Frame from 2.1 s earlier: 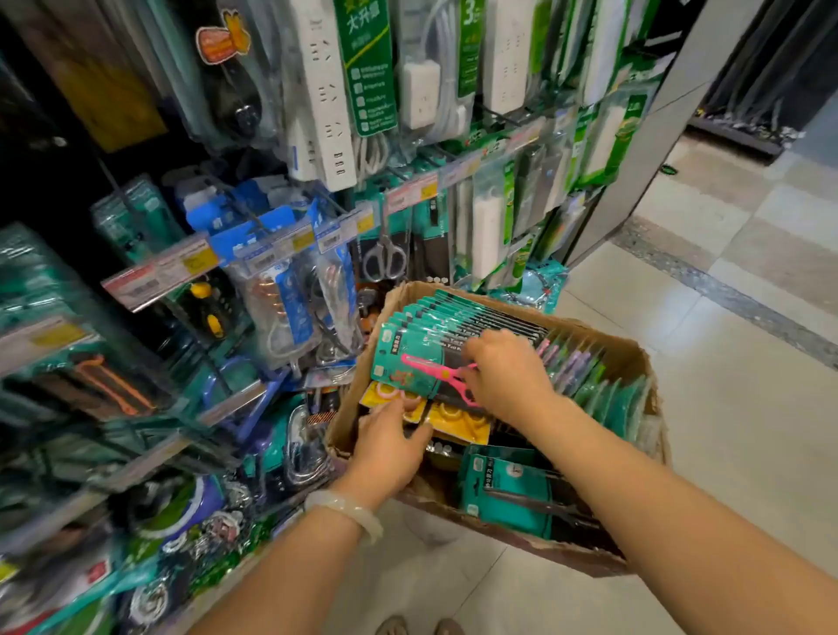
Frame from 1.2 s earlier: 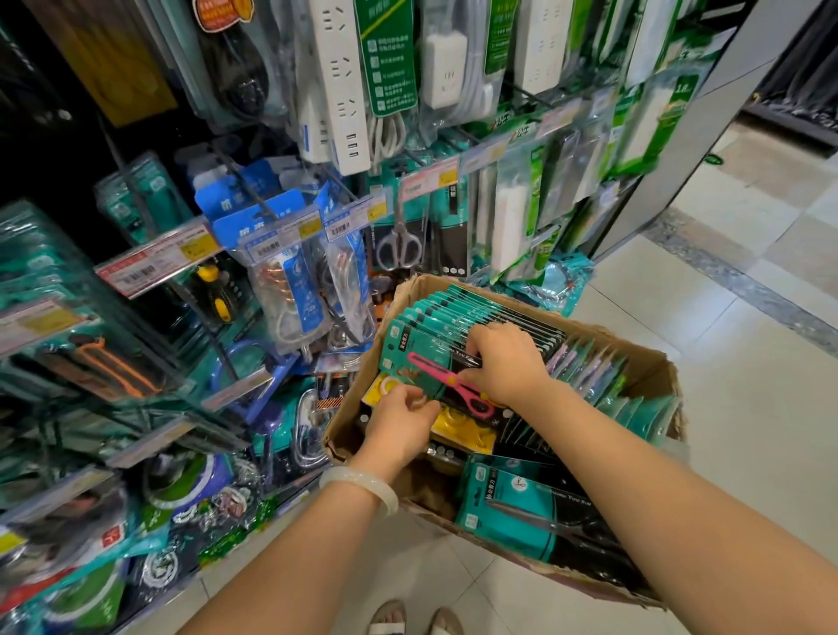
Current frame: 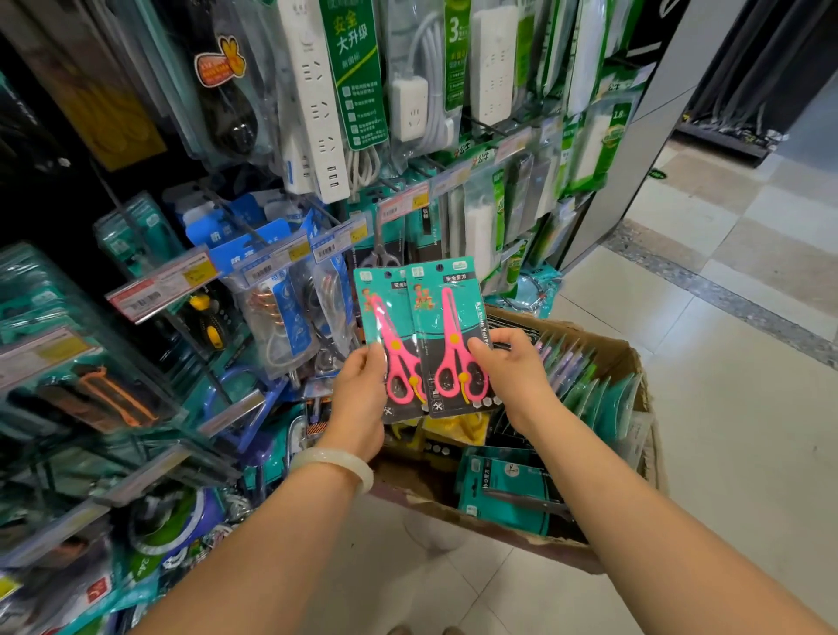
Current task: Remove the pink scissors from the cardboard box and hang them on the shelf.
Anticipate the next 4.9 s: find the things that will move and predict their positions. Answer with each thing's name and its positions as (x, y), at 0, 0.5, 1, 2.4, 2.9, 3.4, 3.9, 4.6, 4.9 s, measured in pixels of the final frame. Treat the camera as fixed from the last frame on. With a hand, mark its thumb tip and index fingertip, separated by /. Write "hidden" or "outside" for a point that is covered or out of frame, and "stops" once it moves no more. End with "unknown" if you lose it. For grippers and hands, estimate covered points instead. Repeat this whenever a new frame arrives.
pink scissors in teal pack: (450, 335) (435, 321) (329, 382) hidden hidden hidden hidden hidden hidden
pink scissors in teal pack: (390, 343) (355, 330) (174, 440) hidden hidden hidden hidden hidden hidden
left hand: (386, 341)/(398, 349) (366, 368)/(364, 354) (213, 503)/(205, 464) unknown
right hand: (466, 337)/(470, 344) (450, 363)/(458, 331) (362, 452)/(370, 385) unknown

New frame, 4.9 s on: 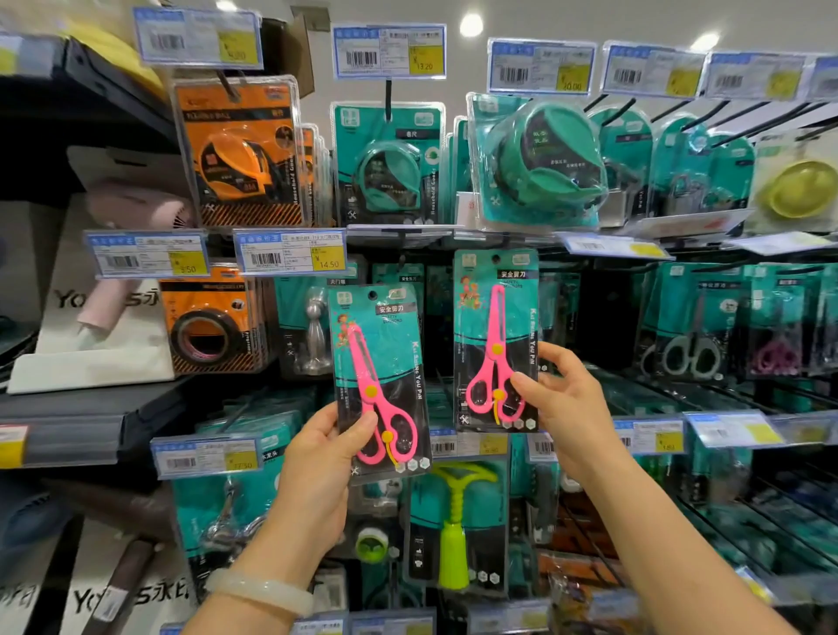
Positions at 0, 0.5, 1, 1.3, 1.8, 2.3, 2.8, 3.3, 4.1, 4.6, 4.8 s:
pink scissors in teal pack: (378, 380) (382, 376) (387, 372) (390, 365) (453, 365) (496, 349) (494, 343) (482, 339) stops
left hand: (376, 415)/(377, 400) (381, 414)/(381, 397) (382, 408)/(385, 391) (384, 400)/(386, 383) (444, 401)/(448, 385) (480, 381)/(460, 345) (478, 371)/(456, 337) (466, 356)/(458, 333) (466, 349)/(441, 334) (467, 346)/(459, 351) (468, 349)/(446, 334)
right hand: (508, 375)/(520, 342) (511, 383)/(522, 353) (512, 375)/(521, 349) (495, 361)/(501, 344) (472, 367)/(486, 336) (513, 362)/(528, 327) (511, 349)/(525, 316) (495, 338)/(510, 315) (493, 335)/(505, 321) (499, 334)/(511, 327) (498, 338)/(508, 330)

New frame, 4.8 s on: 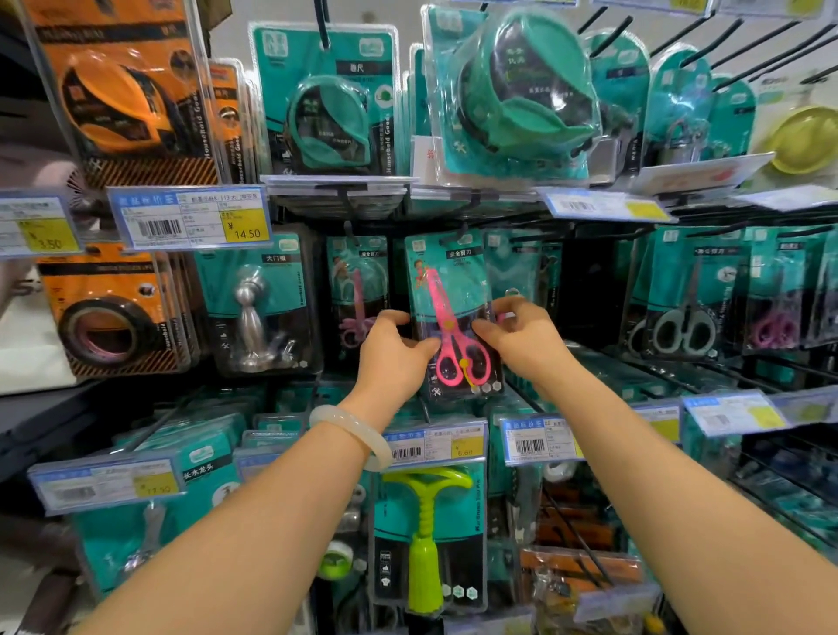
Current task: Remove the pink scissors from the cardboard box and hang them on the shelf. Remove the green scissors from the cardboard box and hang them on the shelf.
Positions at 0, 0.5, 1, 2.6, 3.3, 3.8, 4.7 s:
left hand: (437, 333)/(412, 317) (432, 332)/(418, 333) (422, 342)/(386, 297) unknown
right hand: (471, 320)/(483, 310) (464, 324)/(477, 319) (472, 337)/(491, 312) unknown

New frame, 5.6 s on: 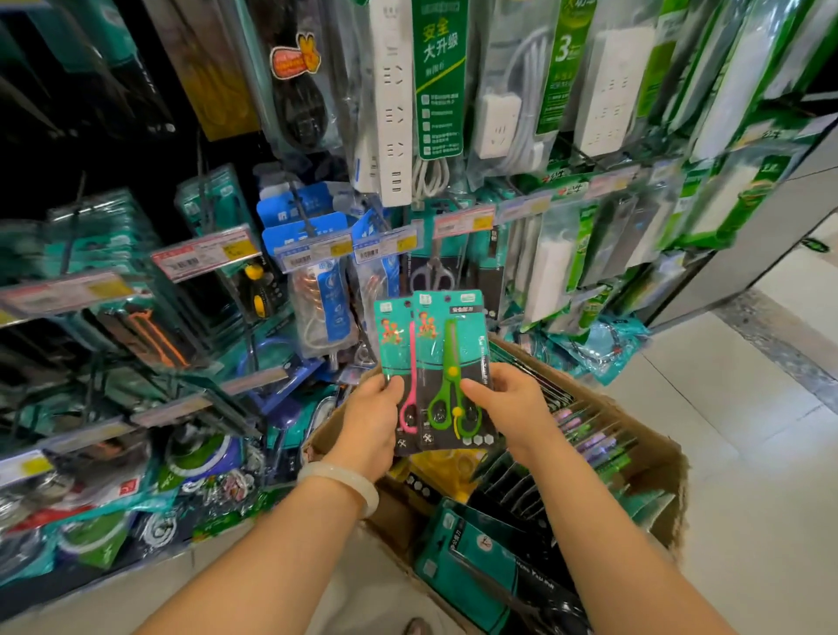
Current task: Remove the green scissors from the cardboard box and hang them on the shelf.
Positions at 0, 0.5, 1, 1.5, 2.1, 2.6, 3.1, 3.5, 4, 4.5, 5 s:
green scissors in teal pack: (452, 369) (292, 366) outside outside hidden hidden hidden hidden hidden hidden hidden
pink scissors in teal pack: (399, 374) (208, 392) outside hidden hidden hidden hidden hidden hidden hidden hidden
left hand: (399, 380)/(417, 374) (220, 409)/(223, 391) outside unknown
right hand: (461, 381)/(459, 377) (308, 388)/(307, 366) outside outside unknown

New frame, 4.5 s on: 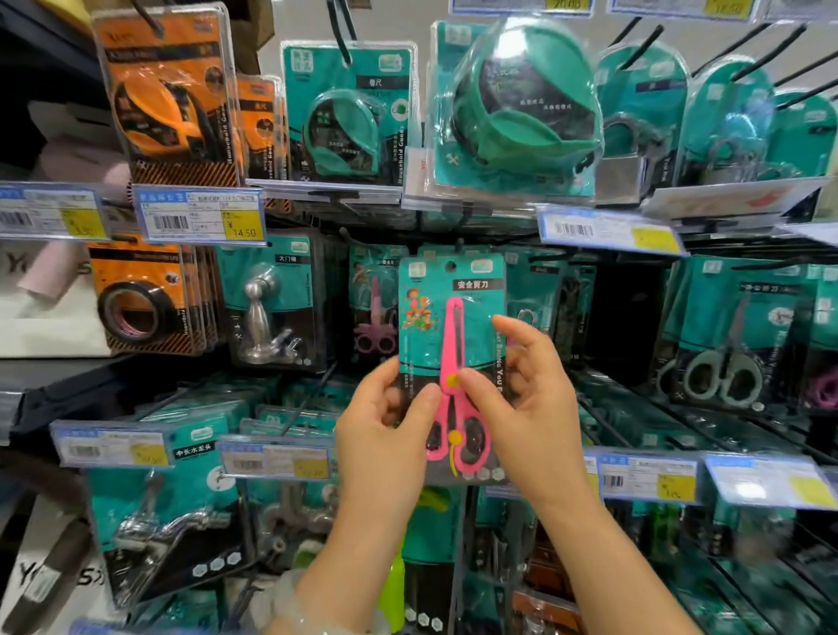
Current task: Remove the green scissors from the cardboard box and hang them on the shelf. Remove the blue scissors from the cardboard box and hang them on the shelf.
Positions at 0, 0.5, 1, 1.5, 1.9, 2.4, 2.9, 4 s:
pink scissors in teal pack: (453, 364) (457, 346) (453, 323) (448, 311) (448, 311) hidden hidden hidden
left hand: (435, 380)/(424, 352) (436, 359)/(415, 310) (441, 362)/(417, 304) (481, 385)/(477, 333) outside unknown
right hand: (457, 371)/(489, 319) (457, 339)/(487, 296) (462, 329)/(479, 283) (506, 383)/(511, 341) outside unknown

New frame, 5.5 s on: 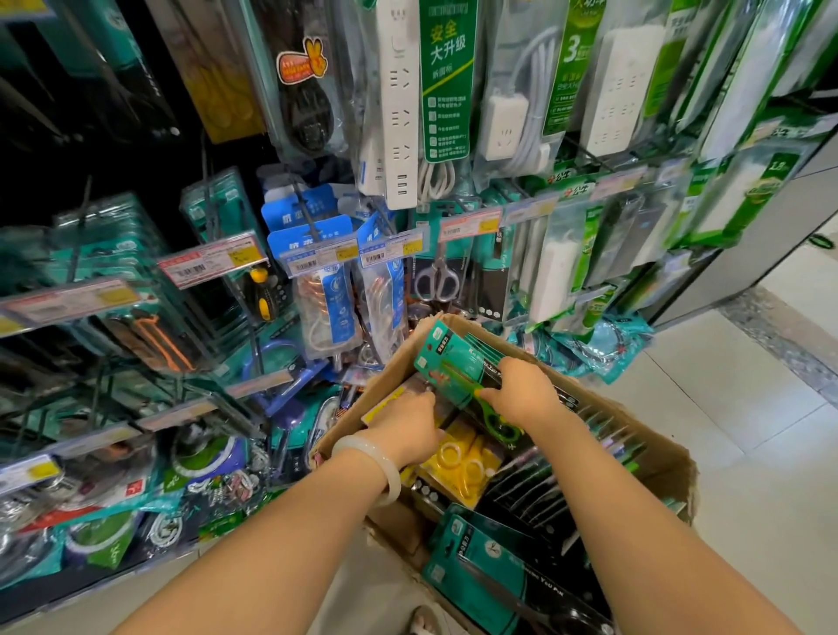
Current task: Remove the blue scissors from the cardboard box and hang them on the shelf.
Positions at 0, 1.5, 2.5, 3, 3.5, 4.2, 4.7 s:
green scissors in teal pack: (473, 388) (318, 334) hidden hidden hidden hidden hidden
left hand: (445, 429)/(436, 394) (239, 372)/(236, 364) unknown
right hand: (477, 388)/(495, 382) (335, 358)/(336, 331) unknown

